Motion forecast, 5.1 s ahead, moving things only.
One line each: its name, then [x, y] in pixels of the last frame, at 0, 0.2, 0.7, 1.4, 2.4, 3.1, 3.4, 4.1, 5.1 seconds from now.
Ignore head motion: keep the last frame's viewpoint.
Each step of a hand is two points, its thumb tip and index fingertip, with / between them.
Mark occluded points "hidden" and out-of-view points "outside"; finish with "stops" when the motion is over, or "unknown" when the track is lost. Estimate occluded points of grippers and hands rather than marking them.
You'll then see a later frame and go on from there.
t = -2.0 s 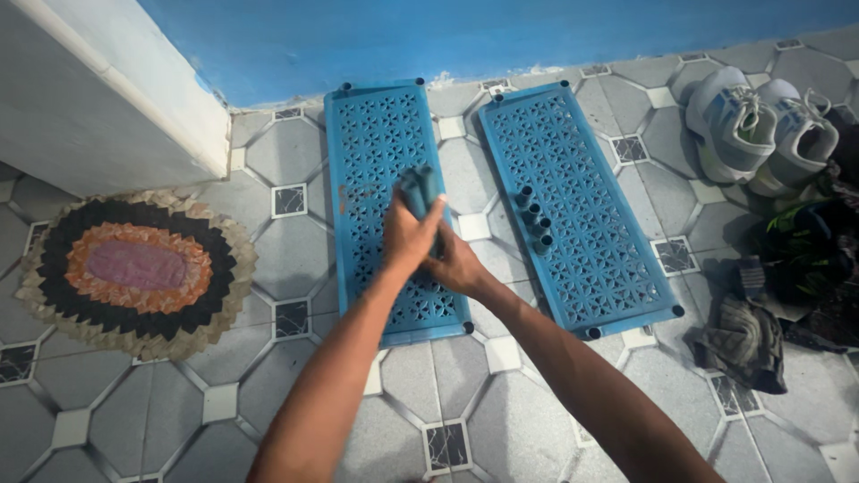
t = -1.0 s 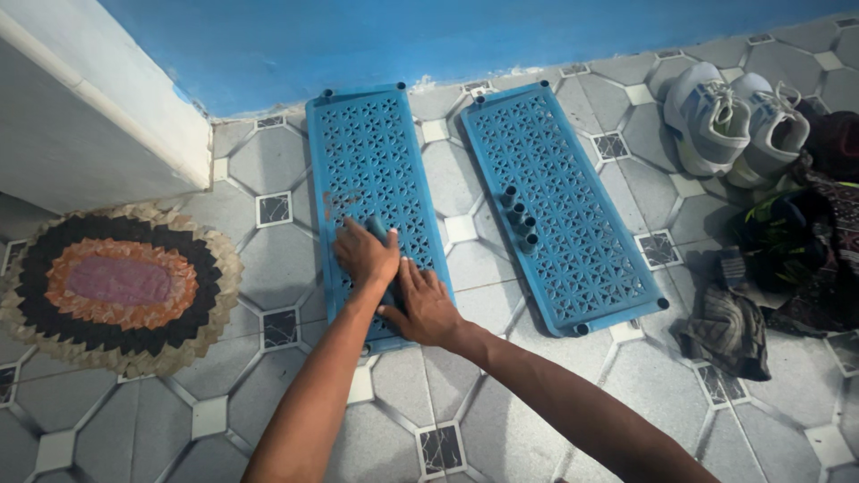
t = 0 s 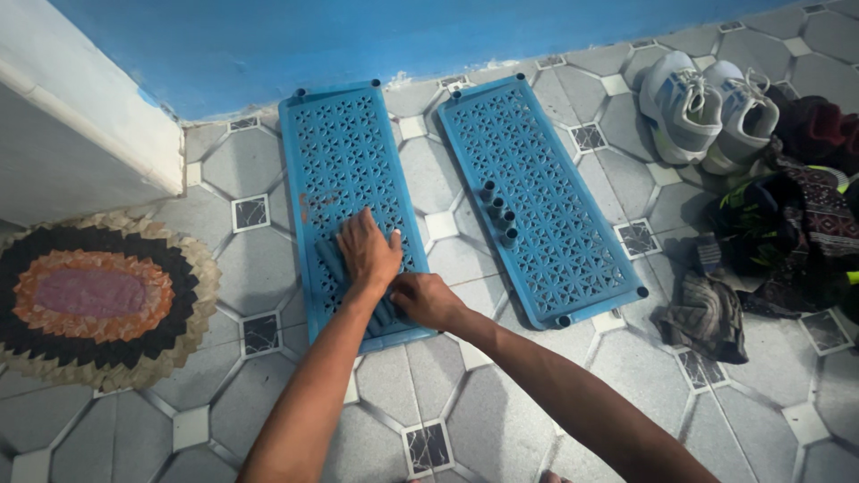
bundle of teal plastic tubes: [354, 283] [351, 278] [368, 268] stops
blue perforated shelf panel: [538, 200] [538, 200] [538, 200] [538, 200] [538, 200] [538, 200] [538, 200] [539, 200] [542, 179]
short teal plastic foot: [507, 219] [507, 219] [507, 219] [507, 219] [507, 219] [487, 246] [478, 258] [483, 273] [483, 273]
short teal plastic foot: [495, 207] [495, 207] [495, 207] [495, 207] [486, 193] hidden hidden [466, 272] hidden
left hand: [396, 233]/[365, 208] [399, 231]/[372, 205] [461, 235]/[442, 206] [491, 268]/[481, 232] [487, 219]/[508, 180] [474, 217]/[480, 210] [466, 241]/[464, 236] [457, 269]/[468, 240] [510, 259]/[523, 222]
right hand: [395, 297]/[394, 287] [404, 289]/[398, 283] [525, 221]/[518, 217] [502, 244]/[523, 229] [498, 228]/[512, 204] [496, 232]/[505, 221] [477, 264]/[482, 249] [488, 277]/[500, 256] [550, 276]/[560, 258]

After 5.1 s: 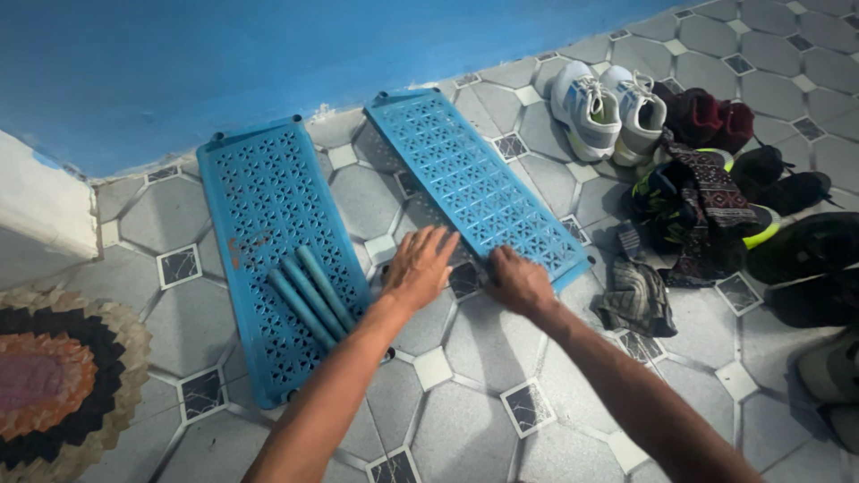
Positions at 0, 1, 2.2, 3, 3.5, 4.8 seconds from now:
blue perforated shelf panel: [472, 190] [429, 199] [426, 195] [426, 189] stops
left hand: [447, 270]/[454, 233] [530, 224]/[531, 212] [527, 207]/[540, 188] [566, 230]/[591, 204] [564, 226]/[586, 206] [574, 229]/[587, 208]
right hand: [488, 281]/[495, 263] [571, 223]/[586, 197] [584, 237]/[572, 233] [575, 247]/[564, 236] [574, 245]/[571, 243] [580, 235]/[568, 237]

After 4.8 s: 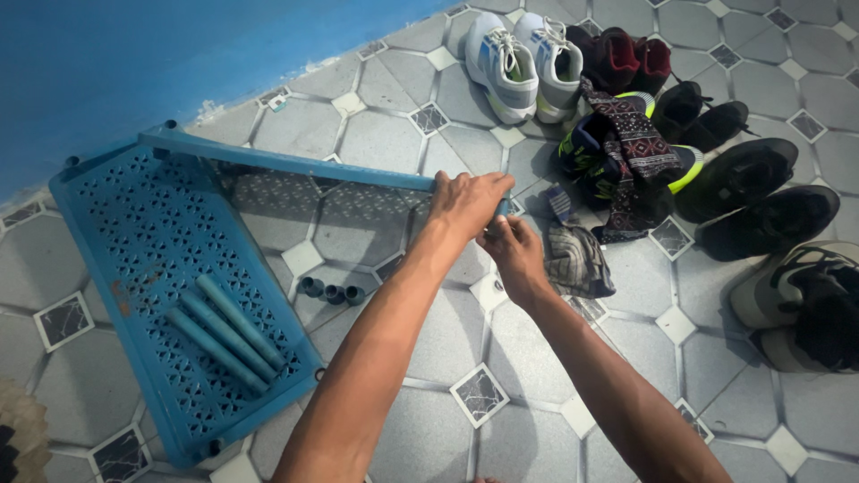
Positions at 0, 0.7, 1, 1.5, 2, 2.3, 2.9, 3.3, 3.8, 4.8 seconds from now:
blue perforated shelf panel: [329, 189] [330, 189] [326, 189] [326, 183] [323, 182] [322, 182] [320, 179] [319, 177] [325, 173] [321, 169]
left hand: [493, 214]/[503, 191] [488, 218]/[501, 195] [487, 212]/[502, 193] [488, 201]/[499, 177] [417, 195]/[426, 167] [408, 187]/[422, 166] [408, 189]/[420, 168] [407, 184]/[421, 161] [415, 180]/[429, 159] [409, 166]/[426, 147]
right hand: [502, 219]/[492, 222] [499, 218]/[487, 218] [504, 215]/[490, 219] [516, 222]/[495, 226] [501, 222]/[486, 225] [502, 241]/[492, 237] [502, 248]/[501, 249] [502, 274]/[503, 269] [515, 226]/[509, 222] [488, 261]/[484, 251]

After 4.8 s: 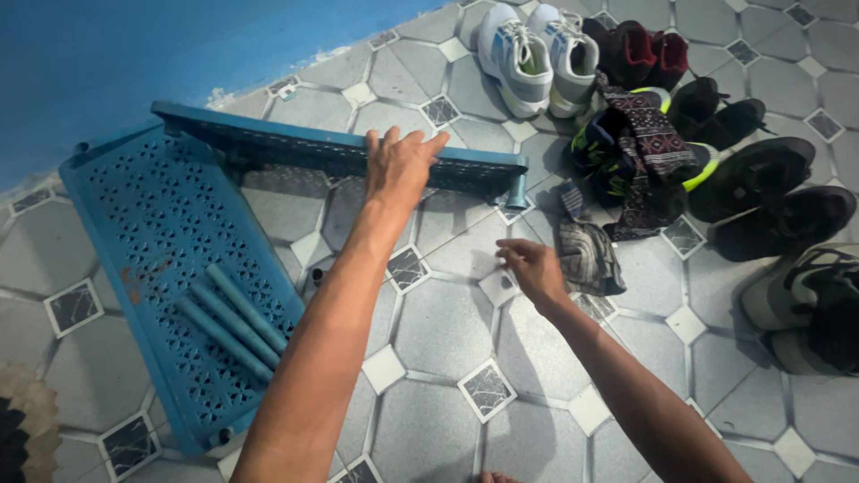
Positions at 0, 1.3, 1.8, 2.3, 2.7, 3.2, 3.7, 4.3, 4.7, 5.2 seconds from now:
blue perforated shelf panel: [341, 156] [343, 156] [365, 149] [352, 139] [343, 127] [337, 131] [340, 135] [410, 102] [397, 95] [391, 99]
short teal plastic foot: [517, 192] [518, 193] [550, 171] [533, 150] [494, 129] [465, 138] [468, 163] [408, 166] [369, 179] [351, 198]
short teal plastic foot: hidden [401, 267] [523, 237] [528, 208] [522, 183] hidden hidden [548, 141] [514, 138] [502, 142]
left hand: [429, 154]/[445, 136] [404, 154]/[433, 134] [407, 134]/[440, 116] [365, 114]/[392, 101] [357, 119]/[382, 51] [489, 198]/[471, 18] [461, 187]/[478, 68] [432, 191]/[413, 76] [396, 209]/[372, 104] [405, 230]/[397, 105]
right hand: [504, 253]/[500, 243] [402, 270]/[404, 257] [511, 227]/[512, 219] [541, 185]/[529, 185] [533, 154]/[517, 171] [526, 151]/[508, 169] [524, 157]/[507, 172] [544, 135]/[526, 134] [510, 134]/[498, 136] [498, 131]/[486, 143]

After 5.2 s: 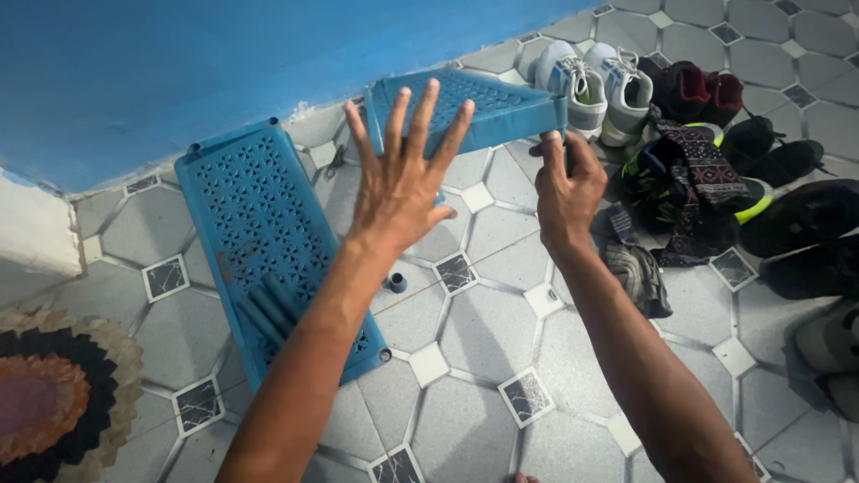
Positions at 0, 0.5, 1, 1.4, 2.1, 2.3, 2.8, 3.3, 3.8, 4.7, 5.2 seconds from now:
blue perforated shelf panel: [455, 103] [430, 117] [425, 113] [426, 111] [426, 113] [425, 111] [424, 112] [426, 114] [423, 109] [413, 107] [415, 103]
short teal plastic foot: [415, 186] [398, 202] [396, 200] [395, 200] [392, 200] [390, 197] [391, 199] [393, 200] [390, 202] [381, 217] [383, 219]
short teal plastic foot: [554, 140] [535, 161] [525, 180] [519, 178] [518, 176] [519, 176] [513, 173] [514, 175] [510, 175] [504, 198] [511, 196]
left hand: [458, 219]/[465, 105] [488, 145]/[518, 100] [492, 157]/[517, 116] [496, 163]/[516, 116] [480, 151]/[514, 116] [477, 147]/[512, 113] [486, 144]/[519, 114] [485, 157]/[521, 126] [481, 162]/[515, 134] [483, 174]/[509, 141] [481, 169]/[515, 135]
right hand: [549, 133]/[537, 144] [523, 150]/[517, 146] [505, 175]/[506, 174] [501, 171]/[497, 175] [510, 185]/[514, 174] [508, 185]/[517, 177] [506, 185]/[511, 168] [512, 180]/[512, 165] [507, 179]/[504, 167] [504, 198]/[499, 187] [516, 192]/[501, 186]

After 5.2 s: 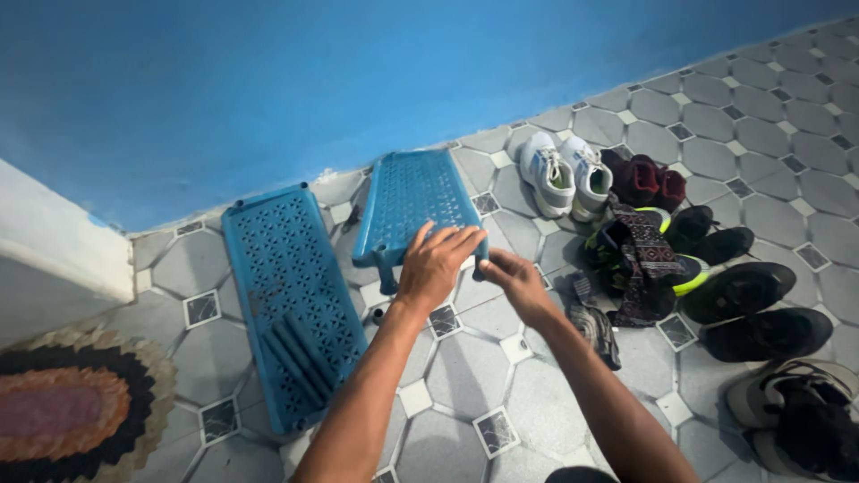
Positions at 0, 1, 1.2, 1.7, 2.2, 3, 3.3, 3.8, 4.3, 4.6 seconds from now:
blue perforated shelf panel: [416, 201] [413, 193] [414, 191] [414, 191] [393, 189] [416, 209] [455, 190] [488, 165] [472, 163] [458, 164]
short teal plastic foot: [387, 279] [377, 264] [379, 267] [375, 269] [338, 253] [355, 234] [382, 173] [578, 127] [666, 197] [658, 192]
short teal plastic foot: [481, 268] [475, 251] [475, 251] [469, 257] [441, 246] [480, 260] [518, 225] [620, 240] [619, 272] [600, 270]
left hand: [458, 251]/[482, 231] [454, 246]/[463, 212] [455, 245]/[464, 212] [450, 246]/[459, 215] [418, 231]/[432, 204] [458, 239]/[483, 207] [457, 199]/[472, 169] [437, 236]/[422, 217] [369, 222]/[373, 218] [356, 219]/[357, 213]
right hand: [483, 267]/[474, 260] [467, 256]/[476, 250] [464, 247]/[476, 244] [461, 249]/[466, 248] [472, 248]/[482, 203] [493, 226]/[489, 205] [507, 213]/[514, 207] [535, 211]/[530, 216] [534, 233]/[521, 240] [527, 239]/[517, 254]

